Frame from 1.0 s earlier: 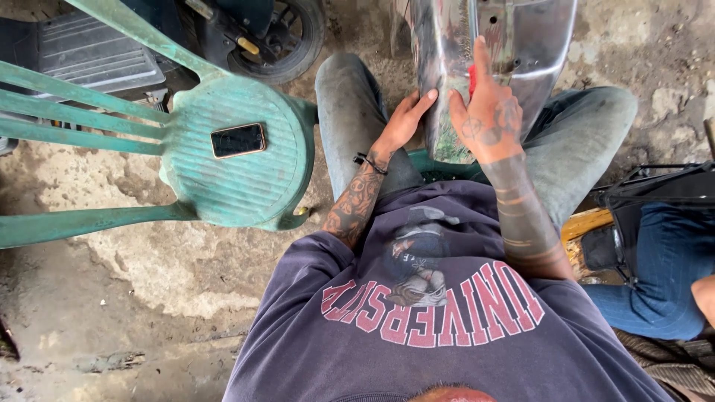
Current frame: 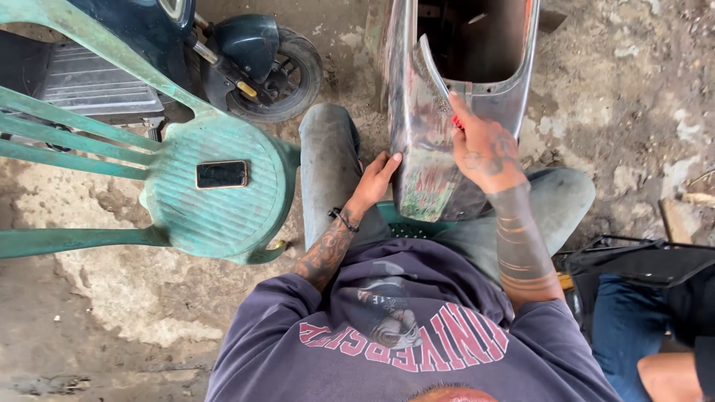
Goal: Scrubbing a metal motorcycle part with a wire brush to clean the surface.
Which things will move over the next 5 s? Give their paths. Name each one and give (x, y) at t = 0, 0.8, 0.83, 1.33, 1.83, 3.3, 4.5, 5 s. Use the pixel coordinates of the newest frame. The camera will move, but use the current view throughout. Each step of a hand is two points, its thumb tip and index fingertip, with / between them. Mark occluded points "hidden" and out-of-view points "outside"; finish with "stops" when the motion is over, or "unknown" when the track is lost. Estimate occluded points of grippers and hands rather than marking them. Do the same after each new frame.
wire brush with red handle: (439, 82) (499, 119) (502, 114) (496, 129) (560, 86) (545, 117) (536, 120) (536, 118)
metal motorcycle body shell: (460, 95) (472, 89) (472, 88) (471, 89) (469, 90) (495, 92) stops
left hand: (397, 159)/(399, 167) (425, 101)/(397, 73) (424, 101)/(395, 75) stops
right hand: (454, 132)/(449, 93) (533, 143)/(527, 117) (537, 141)/(532, 115) (527, 161)/(522, 135) (560, 132)/(568, 106) (540, 146)/(545, 130) (530, 148)/(534, 133) (531, 149)/(533, 134)

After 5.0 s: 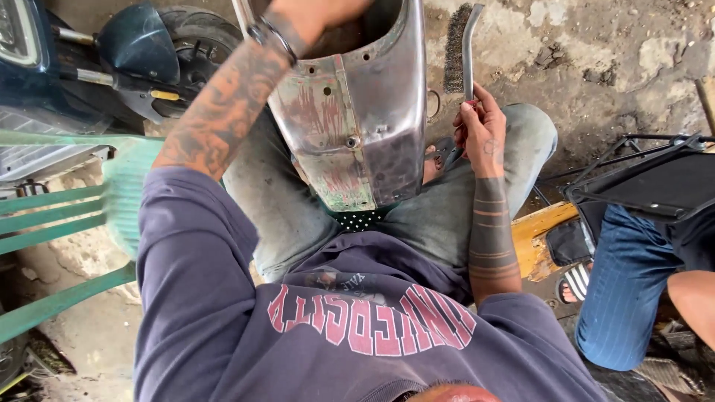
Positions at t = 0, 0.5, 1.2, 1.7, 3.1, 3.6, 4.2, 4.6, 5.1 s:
wire brush with red handle: (465, 63) (465, 67) (415, 74) (418, 78) (393, 145) (384, 147) (380, 132) (355, 105) (354, 101)
metal motorcycle body shell: (344, 87) (344, 87) (335, 97) (344, 103) (340, 121) stops
right hand: (464, 107)/(467, 83) (464, 107)/(469, 85) (450, 123)/(443, 91) (442, 134)/(432, 107) (422, 188)/(419, 158) (412, 196)/(410, 164) (400, 185)/(401, 149) (371, 156)/(373, 118) (371, 150)/(373, 112)

